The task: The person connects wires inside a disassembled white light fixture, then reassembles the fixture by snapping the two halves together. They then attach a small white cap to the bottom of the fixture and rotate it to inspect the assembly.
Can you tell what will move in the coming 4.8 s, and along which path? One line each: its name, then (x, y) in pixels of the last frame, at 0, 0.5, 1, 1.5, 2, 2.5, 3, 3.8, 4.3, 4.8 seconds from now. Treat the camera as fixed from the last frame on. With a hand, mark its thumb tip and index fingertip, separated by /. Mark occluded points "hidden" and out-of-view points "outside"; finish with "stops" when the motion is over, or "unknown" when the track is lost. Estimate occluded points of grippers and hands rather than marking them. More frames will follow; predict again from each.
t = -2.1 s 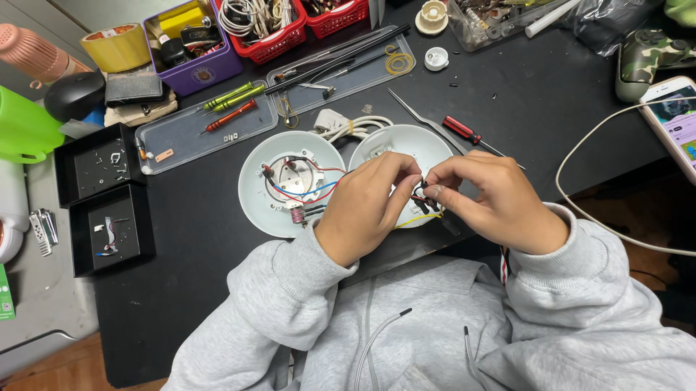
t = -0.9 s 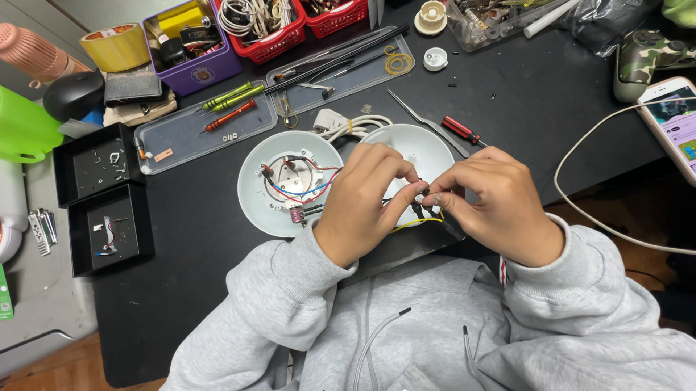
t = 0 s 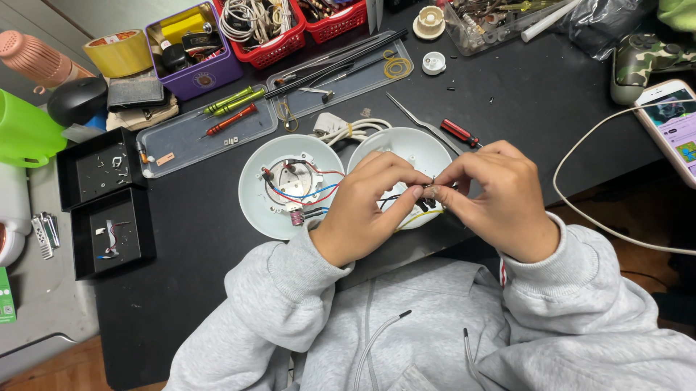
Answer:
right hand: (434, 183)/(440, 181) (432, 181)/(431, 178) (436, 182)/(434, 181) (438, 182)/(437, 180) (438, 183)/(440, 184) (433, 190)/(432, 191) (429, 190)/(426, 190) (439, 186)/(434, 189) (433, 192)/(426, 180) (429, 197)/(422, 185)

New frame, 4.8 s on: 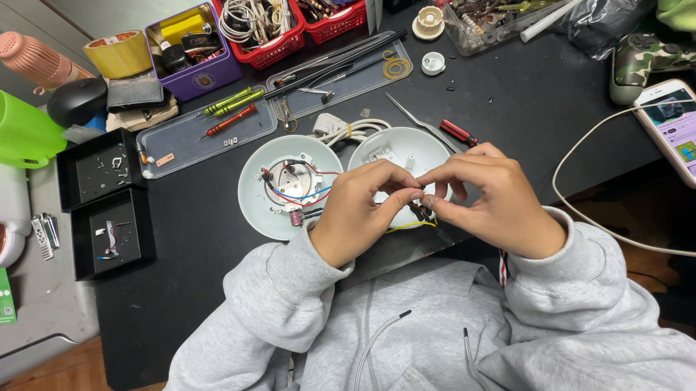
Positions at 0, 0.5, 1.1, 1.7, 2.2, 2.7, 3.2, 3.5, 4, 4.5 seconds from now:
left hand: (416, 188)/(415, 185) (415, 183)/(414, 182) (412, 179)/(416, 180) (408, 179)/(416, 177) (408, 178)/(417, 180) (412, 182)/(416, 165) (413, 181)/(420, 179) (419, 189)/(423, 182) (416, 185)/(421, 183) (417, 186)/(424, 188)
right hand: (428, 198)/(421, 186) (425, 187)/(421, 191) (423, 180)/(418, 184) (423, 181)/(421, 177) (419, 185)/(416, 176) (421, 182)/(417, 180) (423, 182)/(431, 176) (428, 181)/(443, 181) (426, 181)/(445, 184) (424, 185)/(444, 186)

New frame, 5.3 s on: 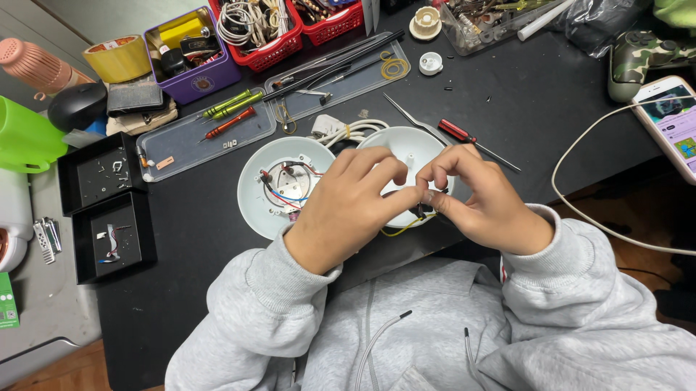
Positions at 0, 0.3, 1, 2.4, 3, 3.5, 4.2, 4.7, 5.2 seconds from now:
left hand: (406, 178)/(407, 195) (414, 187)/(410, 205) (422, 199)/(405, 211) (410, 189)/(410, 186) stops
right hand: (422, 192)/(440, 188) (421, 200)/(439, 194) (418, 201)/(436, 191) (416, 187)/(419, 179) (417, 189)/(416, 186) (424, 195)/(423, 184) (433, 185)/(432, 186) (429, 192)/(425, 191) (424, 190)/(423, 192)

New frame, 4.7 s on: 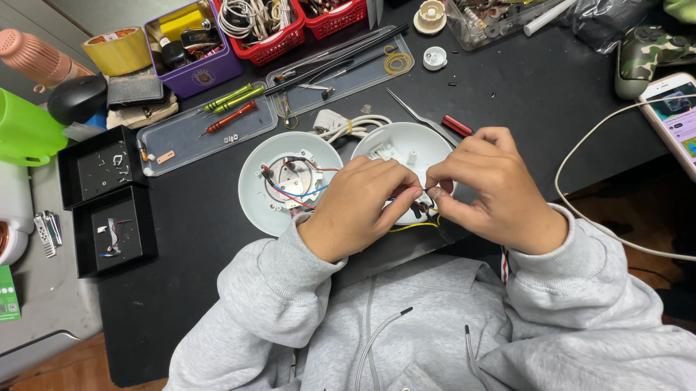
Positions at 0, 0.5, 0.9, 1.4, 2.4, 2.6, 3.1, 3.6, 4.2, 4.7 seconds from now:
right hand: (432, 188)/(428, 188) (426, 187)/(426, 188) (430, 184)/(428, 189) (422, 188)/(427, 193) (423, 177)/(422, 179) (423, 176)/(420, 176) (425, 182)/(426, 182) (429, 188)/(433, 187) (430, 184)/(429, 188) (429, 174)/(430, 178)

